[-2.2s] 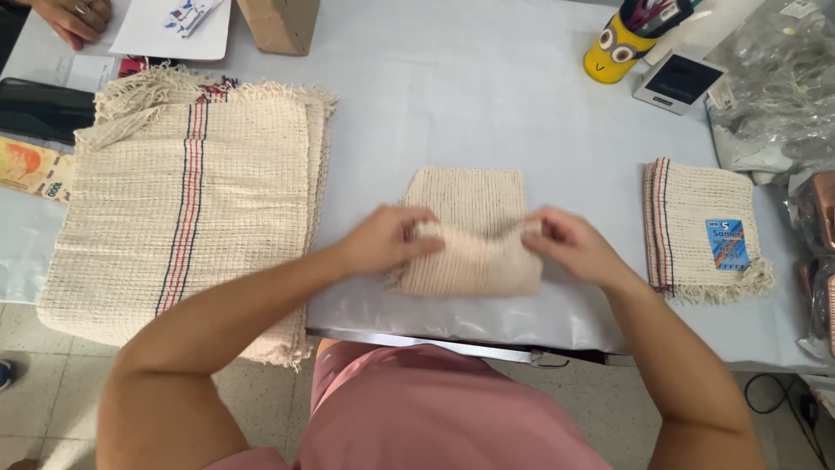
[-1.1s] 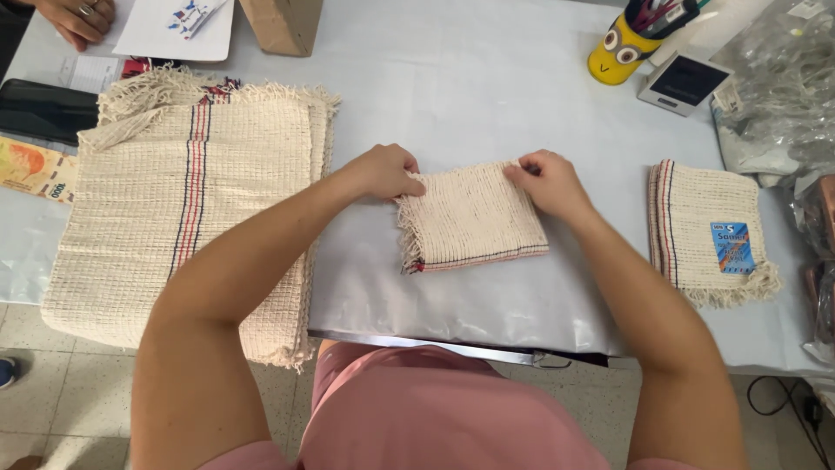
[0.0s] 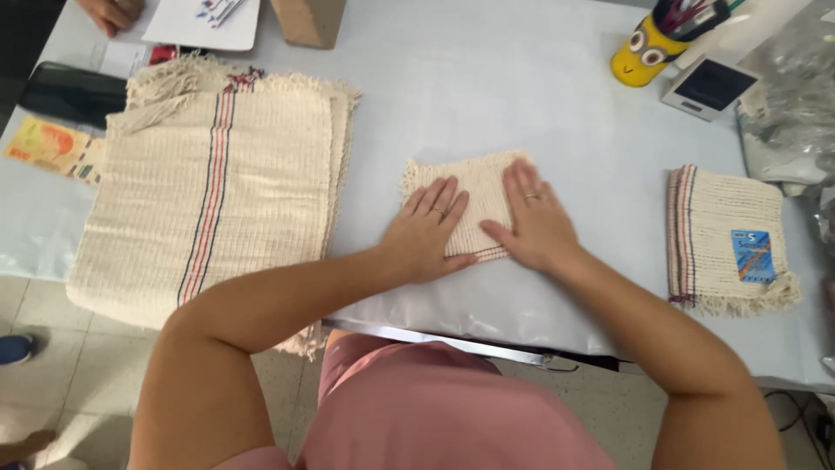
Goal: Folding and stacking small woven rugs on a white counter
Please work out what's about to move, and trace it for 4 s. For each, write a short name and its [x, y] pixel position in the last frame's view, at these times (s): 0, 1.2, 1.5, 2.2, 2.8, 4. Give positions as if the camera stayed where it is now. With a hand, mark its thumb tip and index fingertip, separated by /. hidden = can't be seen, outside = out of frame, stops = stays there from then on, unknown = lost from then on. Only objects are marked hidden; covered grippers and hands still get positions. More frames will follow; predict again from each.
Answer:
cream woven rug with red stripe: [472, 209] [462, 213] [473, 217] [512, 203] [497, 215] [675, 210]
left hand: [475, 260]/[463, 196] [484, 263]/[456, 185] [468, 266]/[437, 183] [488, 176]/[485, 165] [440, 202]/[426, 169] [646, 163]/[637, 156]
right hand: [483, 222]/[508, 175] [465, 203]/[481, 154] [498, 196]/[524, 145] [539, 215]/[547, 180] [538, 221]/[541, 186] [662, 213]/[658, 222]

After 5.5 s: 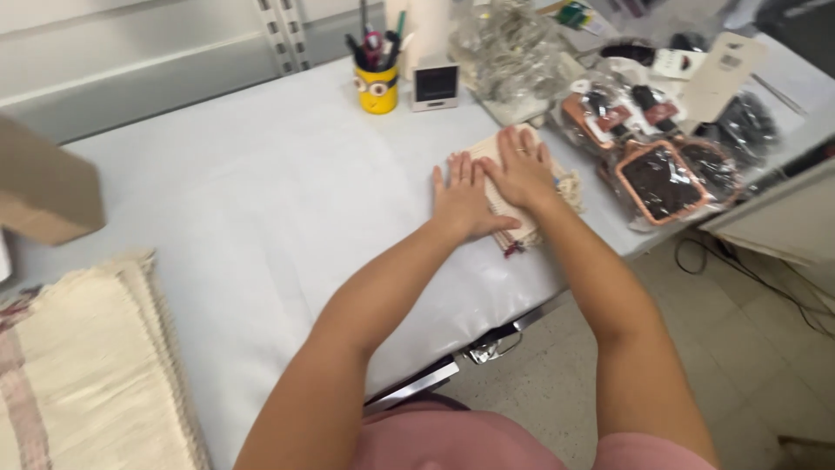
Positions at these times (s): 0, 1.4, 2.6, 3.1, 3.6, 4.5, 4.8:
cream woven rug with red stripe: [65, 379] [90, 441] [288, 152] [325, 267] [329, 257] [337, 245] [333, 232]
left hand: [521, 227]/[477, 168] [55, 366]/[70, 369] [23, 341]/[36, 304] [273, 328]/[260, 300] [297, 238]/[269, 214] [187, 233]/[171, 220] [167, 189]/[159, 190]

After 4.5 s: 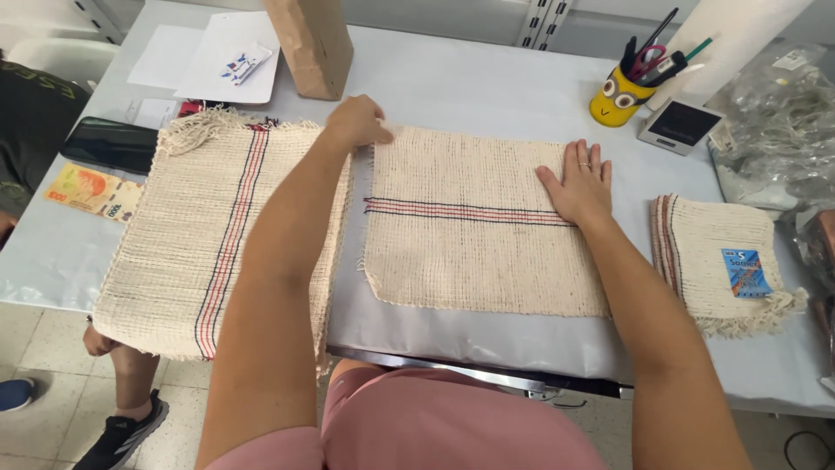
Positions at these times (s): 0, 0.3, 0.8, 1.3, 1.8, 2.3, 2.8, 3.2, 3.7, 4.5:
cream woven rug with red stripe: [483, 217] [484, 204] [499, 226] [495, 244] [488, 241] [480, 219] stops
left hand: [389, 139]/[383, 122] [395, 96]/[388, 93] [445, 267]/[435, 229] [450, 353]/[477, 342] [409, 230]/[398, 234] [400, 185]/[393, 179] [395, 178]/[389, 171] [394, 174]/[390, 165] [481, 246]/[471, 194] [385, 199]/[404, 188]
right hand: [537, 166]/[570, 146] [562, 151]/[578, 128] [647, 231]/[624, 200] [620, 292]/[610, 287] [559, 202]/[563, 191] [542, 165]/[548, 159] [544, 159]/[551, 157] [548, 161]/[563, 143] [486, 245]/[506, 208] [487, 247]/[487, 228]

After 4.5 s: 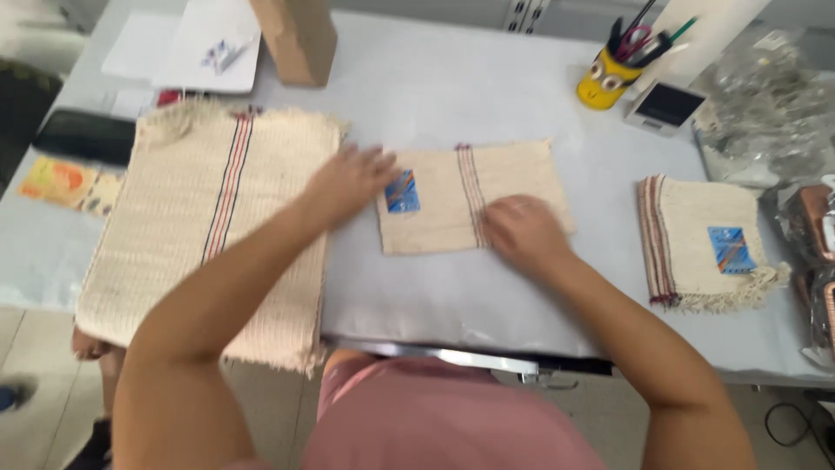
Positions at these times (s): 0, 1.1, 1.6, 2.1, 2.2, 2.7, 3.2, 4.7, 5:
cream woven rug with red stripe: [472, 197] [508, 189] [510, 190] [500, 198] [501, 195] [498, 196] [492, 192] [485, 221] [448, 175]
left hand: [379, 184]/[398, 172] [431, 237]/[428, 236] [434, 241]/[436, 240] [449, 250]/[425, 244] [460, 241]/[432, 242] [425, 219]/[424, 231] [414, 217]/[414, 227] [401, 217]/[390, 217] [373, 108]/[378, 106]
right hand: [483, 230]/[482, 212] [527, 273]/[511, 258] [520, 289]/[516, 280] [505, 285]/[502, 278] [504, 279]/[502, 271] [504, 291]/[505, 282] [501, 283]/[499, 282] [495, 173]/[502, 149] [518, 165]/[529, 152]

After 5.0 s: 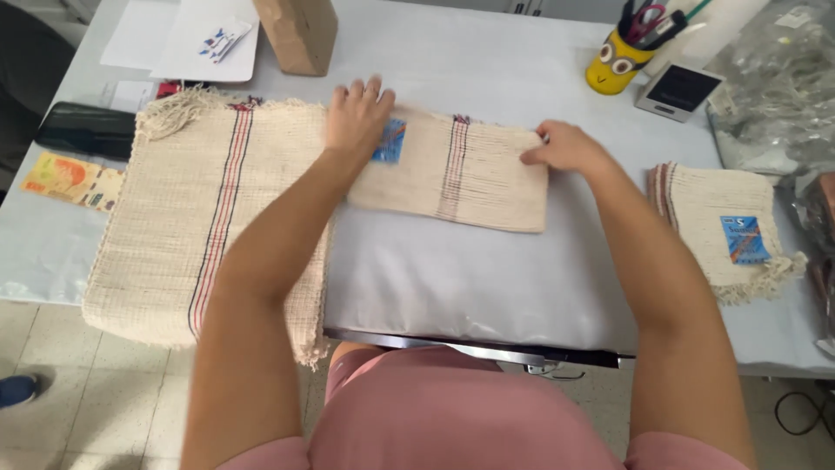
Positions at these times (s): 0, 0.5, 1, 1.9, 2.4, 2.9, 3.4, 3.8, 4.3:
cream woven rug with red stripe: [453, 170] [458, 188] [460, 191] [467, 186] [460, 184] [476, 168] [504, 119] [477, 208] [470, 198]
left hand: [375, 103]/[380, 101] [504, 247]/[506, 195] [456, 151]/[448, 128] [449, 164]/[437, 122] [425, 239]/[429, 242] [433, 171]/[434, 181] [436, 164]/[436, 169] [440, 203]/[427, 204] [415, 184]/[419, 166]
right hand: [524, 158]/[535, 145] [545, 196]/[547, 176] [538, 203]/[546, 192] [477, 205]/[509, 165] [481, 150]/[494, 136] [512, 149]/[528, 151] [544, 172]/[554, 159] [525, 215]/[528, 205] [496, 172]/[493, 153]

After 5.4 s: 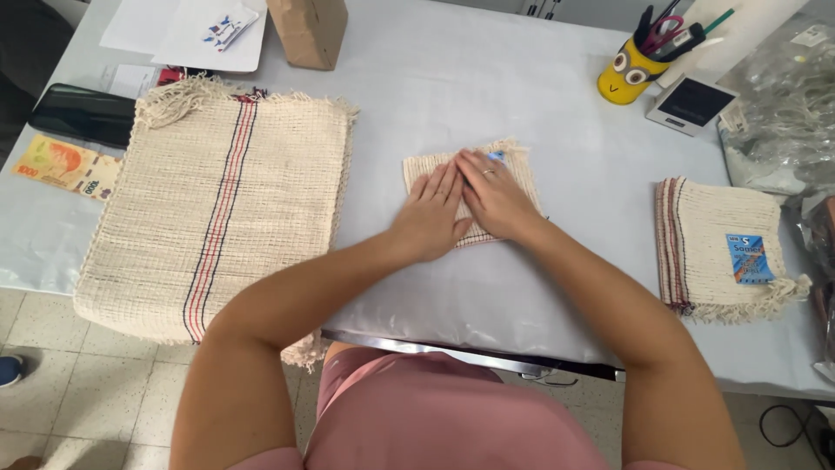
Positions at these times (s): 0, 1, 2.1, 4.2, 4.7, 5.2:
cream woven rug with red stripe: [472, 196] [478, 201] [795, 272] [748, 262] stops
cream woven rug with red stripe: [219, 215] [219, 215] [219, 215] [246, 223] [263, 226] [419, 183]
left hand: [470, 221]/[460, 178] [411, 193]/[409, 196] [768, 209]/[759, 201] [318, 245]/[314, 241] [320, 116]/[339, 109] [300, 101]/[283, 91]
right hand: [465, 189]/[457, 158] [542, 174]/[543, 155] [800, 312]/[812, 311] [687, 211]/[707, 186] [518, 194]/[526, 114] [616, 138]/[617, 145]

